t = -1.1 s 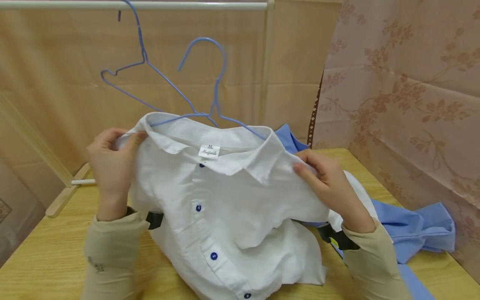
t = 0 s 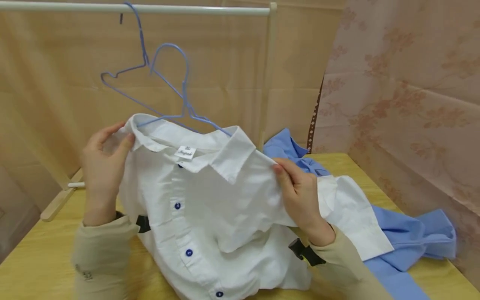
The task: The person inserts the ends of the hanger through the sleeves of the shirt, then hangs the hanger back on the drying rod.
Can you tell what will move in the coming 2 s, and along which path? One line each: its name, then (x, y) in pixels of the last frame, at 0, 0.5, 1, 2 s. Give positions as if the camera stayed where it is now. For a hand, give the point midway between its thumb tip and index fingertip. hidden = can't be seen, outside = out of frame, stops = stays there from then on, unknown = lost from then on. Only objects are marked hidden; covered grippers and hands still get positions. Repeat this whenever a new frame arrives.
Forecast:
white button-up shirt: (209, 212) (198, 202) (180, 192) (143, 161)
blue wire hanger: (187, 117) (165, 101) (140, 86) (88, 36)
left hand: (129, 129) (122, 121) (106, 109) (72, 74)
right hand: (273, 163) (250, 152) (224, 134) (151, 83)

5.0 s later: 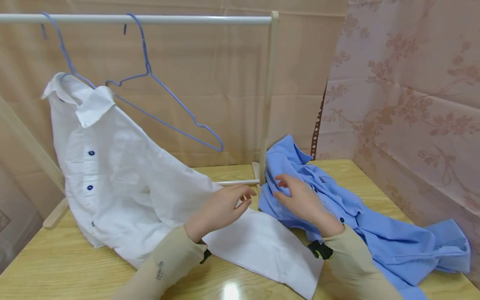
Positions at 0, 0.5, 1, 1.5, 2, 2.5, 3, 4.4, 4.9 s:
blue button-up shirt: (354, 222) (354, 222) (357, 219) (356, 218) (321, 222) (309, 220) (301, 219) (300, 213) (296, 227)
left hand: (254, 197) (271, 198) (279, 205) (279, 203) (289, 195) (283, 188) (264, 184) (246, 173) (235, 180)
right hand: (274, 185) (298, 196) (306, 194) (309, 187) (305, 179) (294, 182) (281, 190) (304, 176) (306, 189)

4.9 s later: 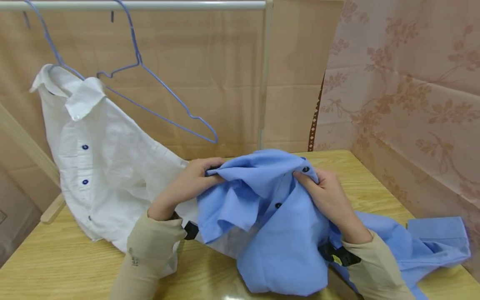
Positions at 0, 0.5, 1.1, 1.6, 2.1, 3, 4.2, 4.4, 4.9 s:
blue button-up shirt: (287, 221) (275, 240) (287, 230) (288, 218) (282, 236) (285, 235) (283, 235) (282, 232) (281, 230)
left hand: (231, 174) (222, 182) (245, 213) (251, 217) (246, 218) (271, 196) (269, 185) (268, 183) (261, 188)
right hand: (302, 181) (262, 219) (234, 260) (249, 243) (320, 161) (313, 171) (295, 191) (295, 181) (296, 168)

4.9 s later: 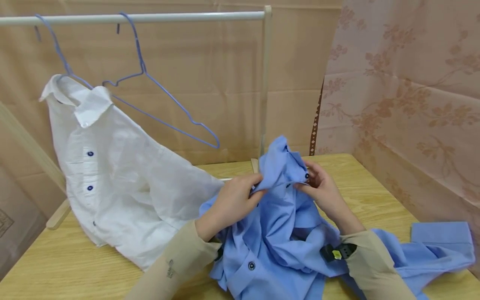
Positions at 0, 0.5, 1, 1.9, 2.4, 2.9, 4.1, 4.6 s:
blue button-up shirt: (283, 233) (280, 237) (280, 246) (290, 230) (290, 231) (278, 250) (274, 243) (272, 233)
left hand: (262, 192) (262, 201) (262, 207) (244, 191) (232, 210) (228, 214) (230, 188) (228, 170)
right hand: (297, 172) (284, 174) (266, 199) (234, 249) (232, 251) (263, 212) (304, 195) (308, 159)

